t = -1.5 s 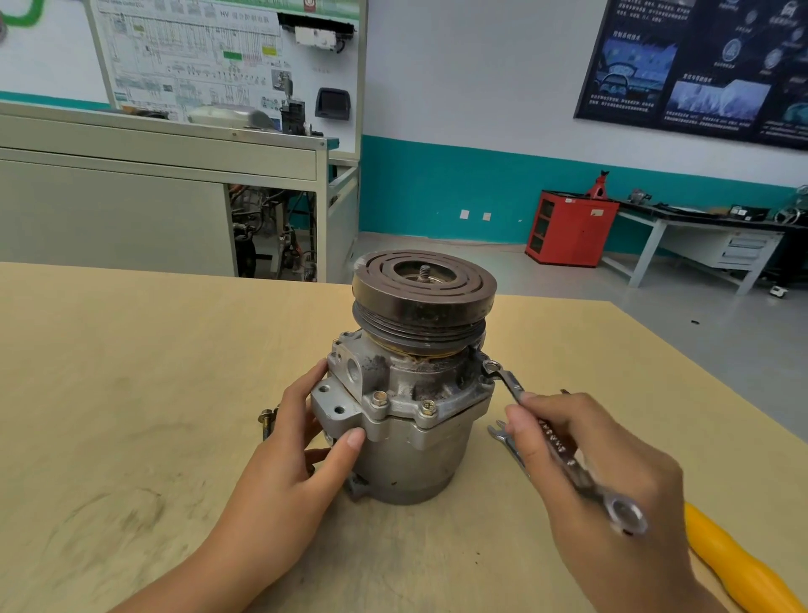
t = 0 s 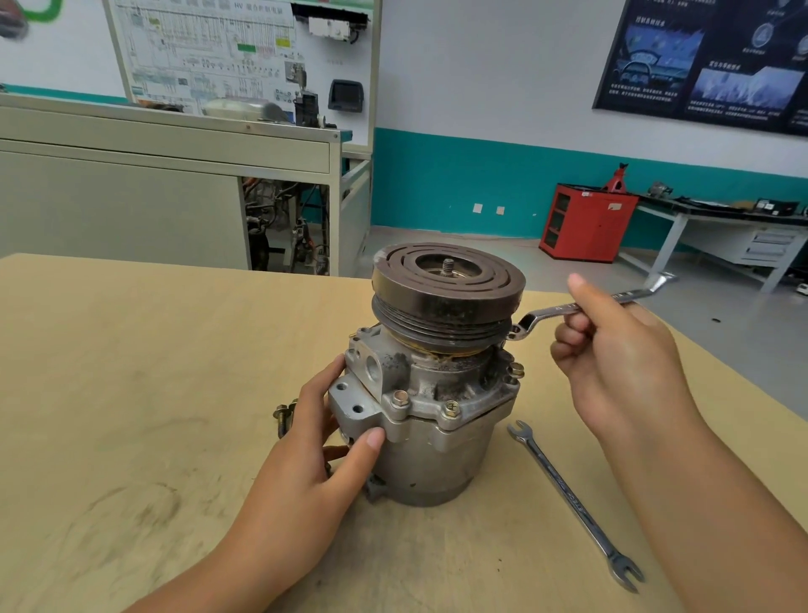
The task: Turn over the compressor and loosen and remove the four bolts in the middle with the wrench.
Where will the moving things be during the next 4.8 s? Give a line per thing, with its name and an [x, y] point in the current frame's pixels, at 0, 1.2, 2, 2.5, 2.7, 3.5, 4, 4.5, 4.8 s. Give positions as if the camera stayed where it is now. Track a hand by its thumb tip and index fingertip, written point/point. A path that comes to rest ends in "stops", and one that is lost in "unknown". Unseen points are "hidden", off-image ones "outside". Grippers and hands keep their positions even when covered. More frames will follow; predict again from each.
offset ring wrench: [591, 303] [579, 451] [541, 333] [641, 328] [667, 400] [598, 414] [639, 373] [555, 334] [534, 310]
right hand: [570, 278]/[581, 301] [528, 398]/[531, 426] [516, 314]/[524, 324] [608, 314]/[605, 319] [592, 360]/[608, 371] [532, 390]/[545, 412] [589, 381]/[595, 373] [543, 316]/[549, 326] [529, 283]/[529, 304]

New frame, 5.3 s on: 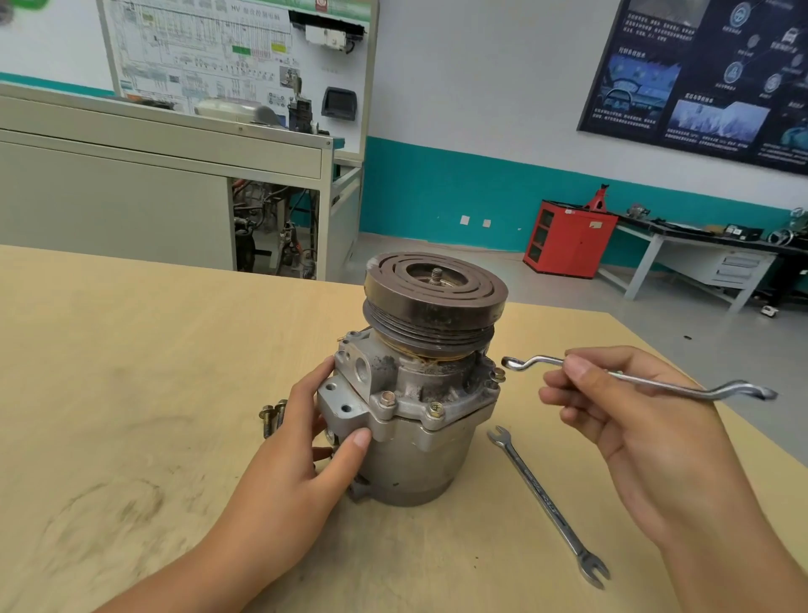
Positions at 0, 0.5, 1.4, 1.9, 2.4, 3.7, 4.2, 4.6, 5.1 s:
offset ring wrench: [627, 378] [570, 438] [530, 351] [578, 329] [604, 421] [605, 392] [557, 354] [557, 306] [549, 353]
right hand: [570, 367]/[557, 365] [514, 389]/[511, 392] [505, 346]/[522, 354] [553, 321]/[559, 329] [542, 374]/[547, 401] [558, 367]/[562, 379] [534, 345]/[535, 358] [546, 293]/[550, 306] [491, 375]/[493, 364]

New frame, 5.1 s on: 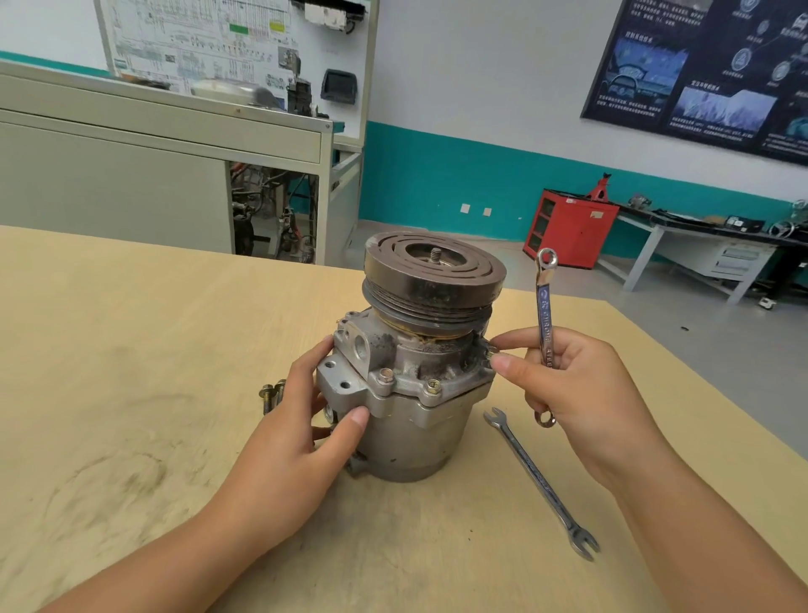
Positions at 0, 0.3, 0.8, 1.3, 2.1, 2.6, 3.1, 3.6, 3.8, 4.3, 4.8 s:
offset ring wrench: [545, 334] [567, 318] [476, 410] [494, 432] [572, 385] [569, 447] [500, 483] [475, 477] [547, 437] [540, 476] [467, 470]
hex flange bolt: [490, 351] [508, 339] [414, 447] [248, 457] [230, 462] stops
left hand: [365, 409]/[342, 330] [362, 397]/[339, 327] [431, 477]/[421, 375] [284, 467]/[291, 424] [242, 485]/[240, 443] [382, 416]/[328, 317] [431, 403]/[378, 307] [417, 399]/[372, 308] [418, 403]/[373, 310] [415, 400]/[372, 309] [412, 396]/[373, 308]
right hand: [488, 355]/[490, 345] [509, 332]/[499, 327] [387, 470]/[399, 449] [466, 433]/[423, 458] [549, 367]/[518, 382] [478, 379]/[504, 413] [449, 403]/[463, 438] [431, 393]/[439, 437] [461, 384]/[473, 410] [468, 389]/[468, 429] [423, 387]/[443, 433]

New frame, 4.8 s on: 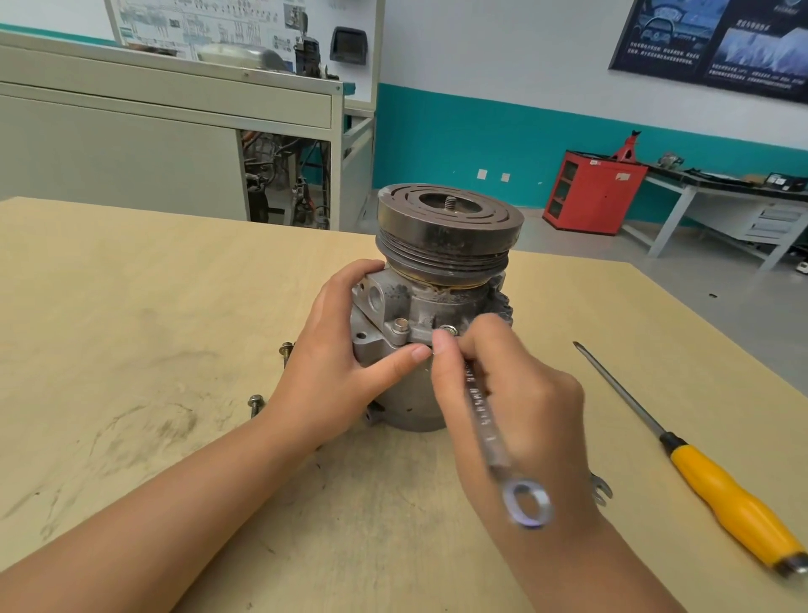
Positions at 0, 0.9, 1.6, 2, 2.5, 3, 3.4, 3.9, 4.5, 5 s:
offset ring wrench: [481, 411] [553, 408] [566, 343] [531, 303] [564, 373] [548, 395] [532, 316] [582, 372] [570, 370] [526, 308]
right hand: [437, 332]/[458, 378] [487, 316]/[472, 360] [506, 289]/[486, 321] [485, 280]/[514, 303] [486, 295]/[505, 360] [468, 321]/[495, 374] [492, 298]/[512, 317] [496, 299]/[518, 353] [484, 314]/[514, 354] [493, 296]/[506, 308]

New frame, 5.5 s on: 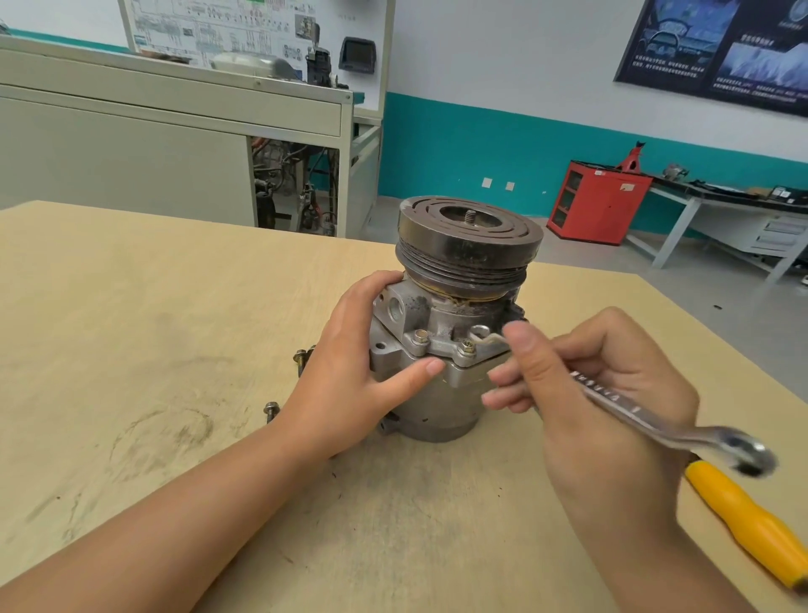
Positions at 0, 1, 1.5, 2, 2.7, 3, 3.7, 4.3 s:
offset ring wrench: [598, 392] [544, 326] [585, 388] [574, 404] [552, 312] [606, 371] [590, 370] [545, 328]
right hand: [514, 318]/[532, 365] [514, 312]/[536, 329] [504, 323]/[540, 369] [503, 338]/[514, 383] [532, 285]/[540, 309] [549, 310]/[554, 359] [540, 340]/[550, 373] [520, 317]/[544, 345]

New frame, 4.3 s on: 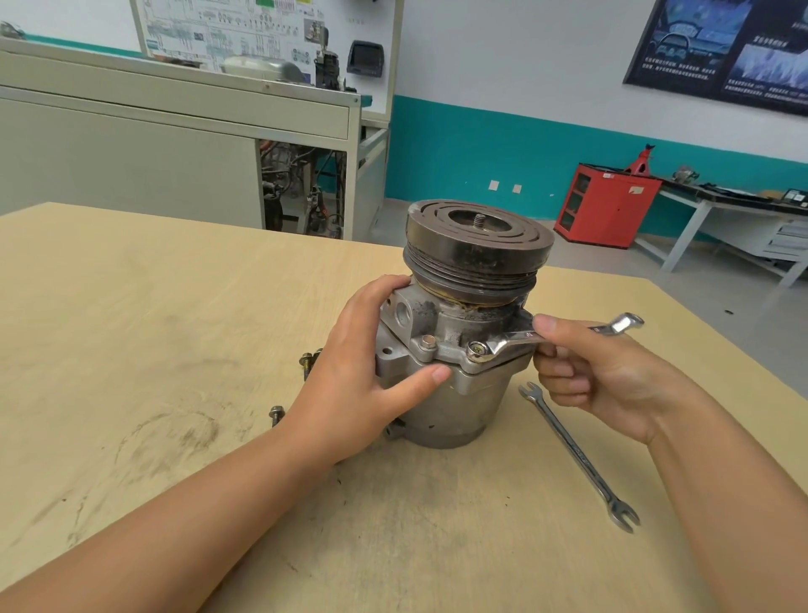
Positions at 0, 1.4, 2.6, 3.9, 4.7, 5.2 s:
offset ring wrench: [555, 334] [565, 321] [593, 364] [603, 410] [554, 332] [621, 345]
left hand: [447, 368]/[414, 274] [444, 371]/[412, 276] [447, 369]/[414, 276] [447, 367]/[412, 276] [450, 368]/[417, 275] [462, 376]/[420, 282]
right hand: [530, 323]/[553, 351] [561, 274]/[530, 311] [559, 322]/[528, 347] [508, 374]/[553, 410] [546, 315]/[548, 323] [617, 315]/[627, 350]

